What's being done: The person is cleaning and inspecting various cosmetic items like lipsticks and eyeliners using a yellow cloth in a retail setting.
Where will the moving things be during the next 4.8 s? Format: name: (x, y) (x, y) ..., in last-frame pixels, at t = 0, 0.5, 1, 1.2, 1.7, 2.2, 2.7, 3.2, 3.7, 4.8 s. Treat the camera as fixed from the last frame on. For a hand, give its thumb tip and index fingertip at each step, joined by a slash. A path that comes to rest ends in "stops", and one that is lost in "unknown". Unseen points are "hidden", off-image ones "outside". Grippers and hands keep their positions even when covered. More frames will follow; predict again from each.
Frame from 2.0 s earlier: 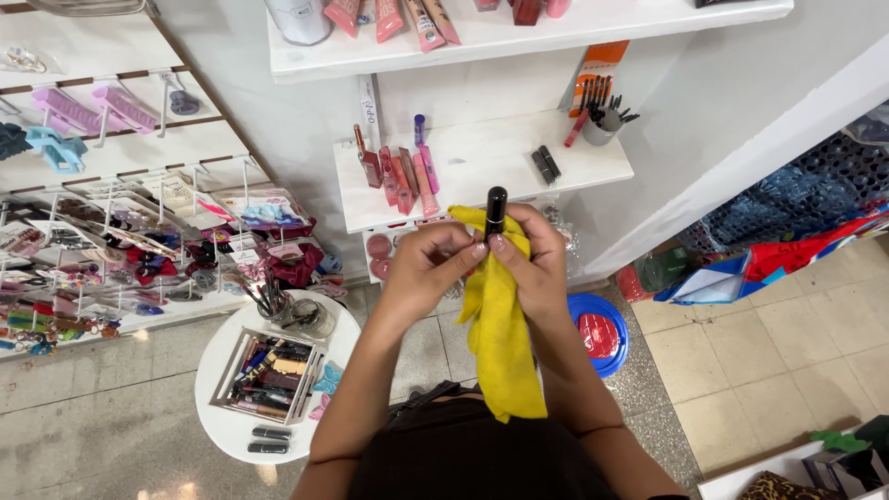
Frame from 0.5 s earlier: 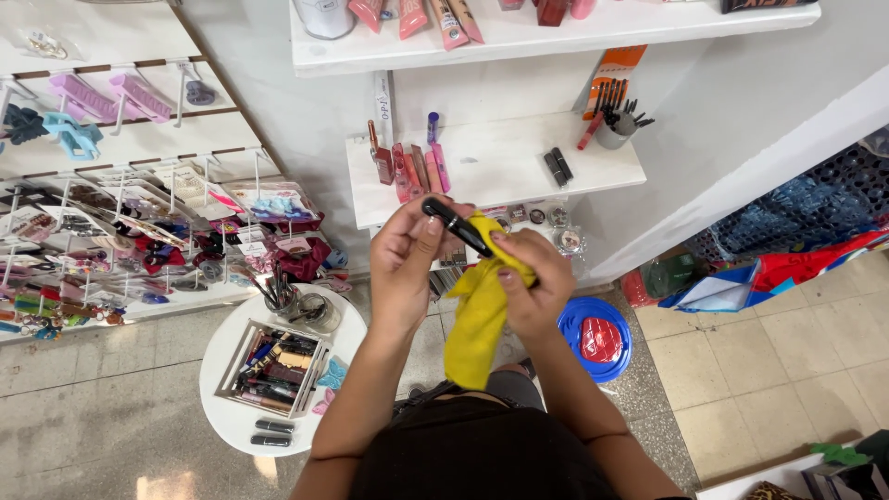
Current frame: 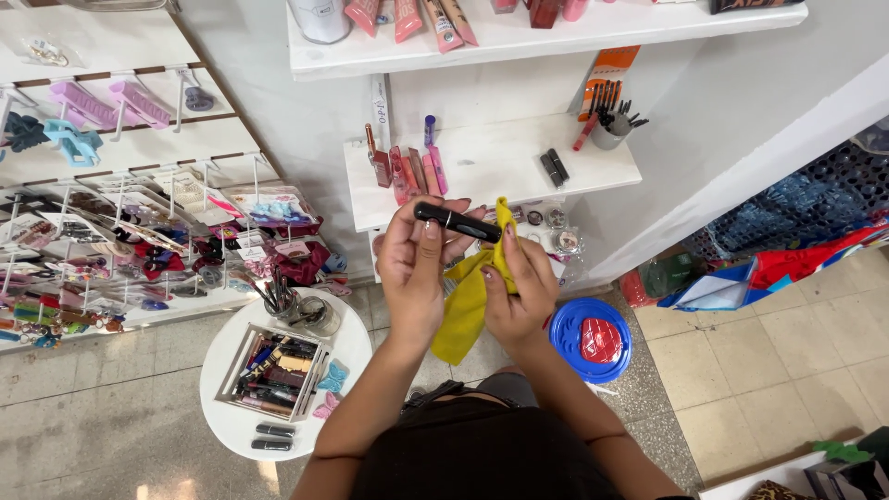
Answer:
yellow cloth: (468, 299) (490, 271) (484, 279) (482, 286) (471, 301) (473, 323) (467, 323) (484, 326) (482, 295) (472, 306)
glossy black lipstick tube: (458, 222) (470, 231) (465, 230) (468, 232) (465, 229) (475, 229) (443, 216) (466, 221) (479, 228) (478, 229)
left hand: (429, 222)/(437, 200) (464, 238)/(461, 214) (452, 238)/(451, 218) (451, 238)/(451, 218) (453, 233)/(449, 211) (472, 240)/(479, 206) (432, 211)/(441, 192) (434, 217)/(445, 199) (453, 228)/(459, 228) (453, 238)/(440, 244)
right hand: (493, 263)/(510, 229) (488, 270)/(500, 246) (495, 259)/(497, 241) (505, 250)/(509, 232) (501, 251)/(504, 225) (488, 253)/(491, 223) (469, 274)/(461, 252) (537, 260)/(548, 229) (512, 256)/(514, 247) (489, 258)/(468, 248)

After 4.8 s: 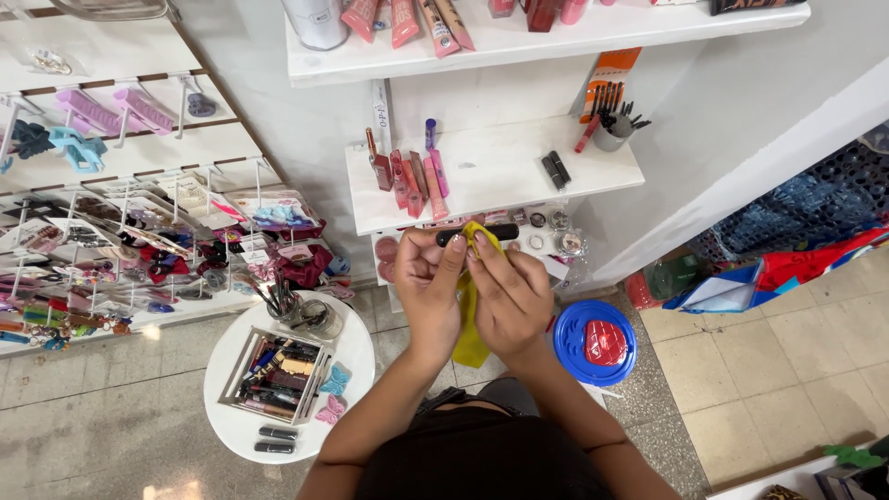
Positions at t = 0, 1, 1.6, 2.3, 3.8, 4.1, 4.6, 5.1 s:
yellow cloth: (469, 312) (472, 324) (476, 333) (472, 324) (484, 328) (475, 331) (547, 275) (659, 227)
glossy black lipstick tube: (476, 235) (462, 216) (462, 215) (477, 230) (485, 240) (471, 214) (519, 202) (625, 171)
left hand: (452, 244)/(439, 249) (470, 234)/(457, 182) (451, 224)/(464, 194) (472, 246)/(471, 211) (477, 252)/(478, 219) (470, 232)/(463, 198) (516, 218)/(506, 186) (634, 192)/(613, 163)
right hand: (486, 264)/(466, 254) (488, 256)/(480, 247) (474, 267)/(461, 257) (486, 264)/(474, 247) (505, 255)/(492, 222) (487, 269)/(480, 236) (580, 214)/(584, 181) (696, 183)/(672, 160)

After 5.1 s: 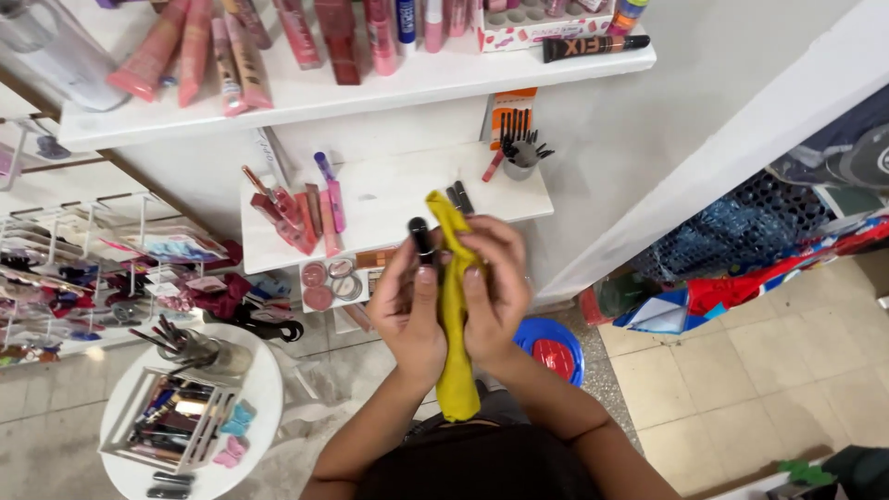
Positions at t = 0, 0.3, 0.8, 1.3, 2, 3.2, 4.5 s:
yellow cloth: (454, 306) (469, 304) (414, 229) (393, 199) stops
glossy black lipstick tube: (422, 243) (420, 249) (384, 200) (371, 161) (402, 230) (280, 361) (250, 344)
black lipstick cap: hidden hidden hidden hidden hidden (303, 351) (276, 333)
left hand: (430, 267)/(413, 233) (424, 269)/(406, 245) (388, 212)/(377, 197) (370, 172)/(363, 157) (404, 258)/(396, 222) (256, 393)/(276, 342) (251, 380)/(239, 319)
right hand: (474, 265)/(462, 235) (461, 267)/(460, 236) (412, 197)/(420, 184) (374, 173)/(392, 151) (403, 220)/(384, 196) (283, 349)/(279, 342) (248, 337)/(256, 281)

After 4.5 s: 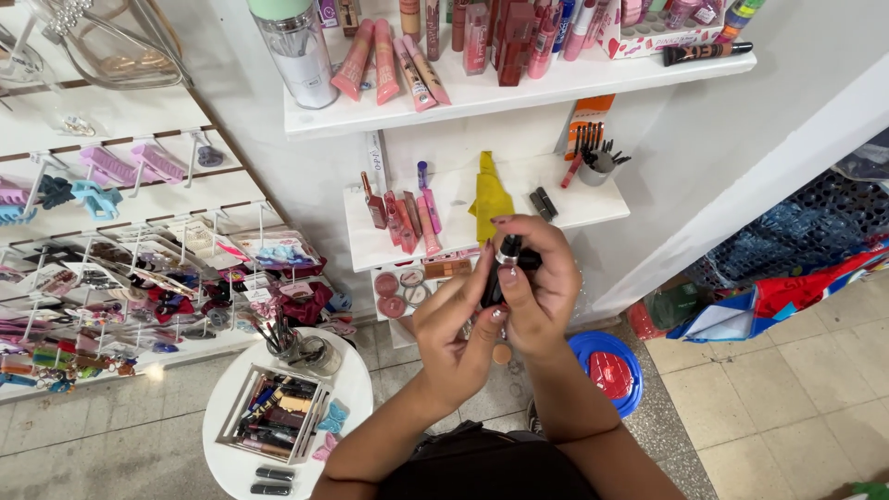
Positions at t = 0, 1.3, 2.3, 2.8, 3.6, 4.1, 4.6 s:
glossy black lipstick tube: (500, 272) (509, 287) (488, 223) (495, 231) (497, 244) (503, 252) (505, 253)
black lipstick cap: (529, 260) (543, 281) (561, 211) (544, 217) (538, 223) (548, 236) (540, 237)
left hand: (495, 305)/(485, 253) (504, 322)/(496, 269) (461, 245)/(471, 214) (469, 251)/(485, 223) (474, 262)/(488, 233) (489, 268)/(496, 243) (491, 268)/(501, 244)
right hand: (510, 262)/(505, 220) (524, 281)/(540, 241) (568, 204)/(571, 187) (551, 209)/(550, 194) (536, 220)/(537, 206) (534, 239)/(538, 234) (563, 228)/(517, 215)

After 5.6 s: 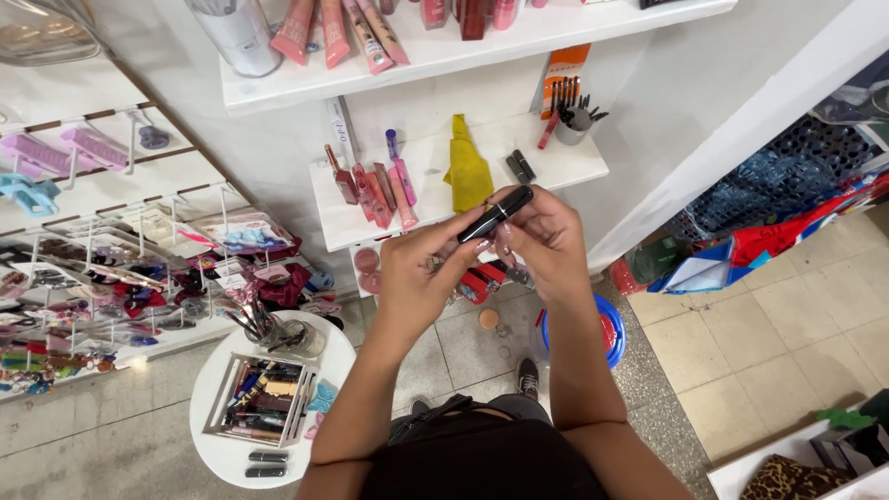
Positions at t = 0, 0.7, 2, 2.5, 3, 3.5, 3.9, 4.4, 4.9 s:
glossy black lipstick tube: (496, 214) (541, 179) (255, 486) (294, 447) (293, 435) (288, 439) (296, 450) stops
left hand: (480, 246)/(480, 212) (554, 202)/(543, 170) outside (289, 462)/(281, 466) (283, 456)/(279, 458) (274, 469)/(268, 470) (264, 445)/(255, 441) (301, 343)/(300, 328) (365, 213)/(370, 201)
right hand: (499, 224)/(495, 200) (551, 186)/(548, 158) outside/(221, 499) (292, 468)/(276, 455) (290, 483)/(272, 459) (295, 481)/(276, 461) (283, 439)/(261, 427) (354, 290)/(344, 294) (441, 175)/(430, 178)

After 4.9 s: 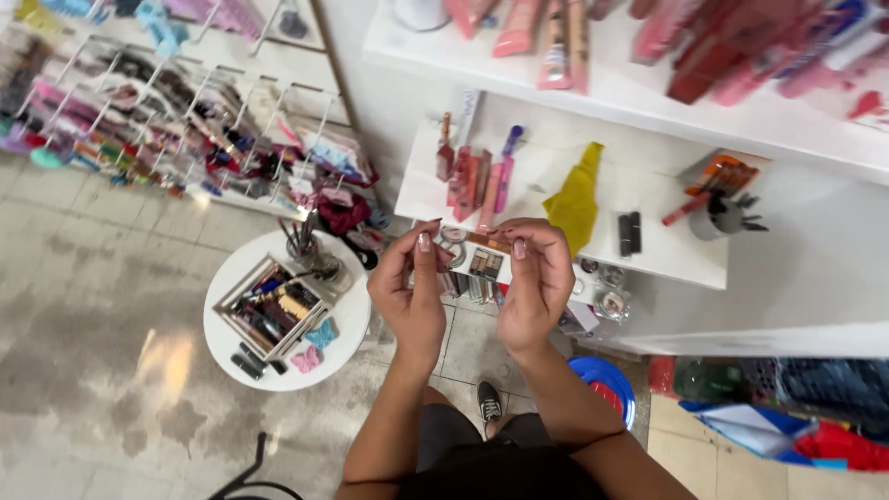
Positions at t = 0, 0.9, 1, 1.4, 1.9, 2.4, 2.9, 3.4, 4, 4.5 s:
dusty black lipstick tube: (624, 235) (624, 235) (624, 235) (624, 235) (620, 224) (639, 232) (673, 230) (636, 276) (616, 297) (616, 275)
left hand: (423, 237)/(436, 225) (589, 238)/(608, 239) (616, 241)/(633, 242) (658, 232)/(663, 228) (633, 221)/(637, 205) (651, 217)/(655, 204) (678, 221)/(688, 200) (662, 249)/(678, 229) (619, 250)/(637, 239) (634, 258)/(640, 217)
right hand: (523, 243)/(510, 237) (670, 312)/(660, 305) (693, 314)/(685, 306) (723, 259)/(732, 260) (630, 233)/(644, 234) (662, 227)/(672, 229) (686, 243)/(714, 238) (628, 287)/(652, 299) (614, 308)/(647, 306) (601, 302)/(635, 286)

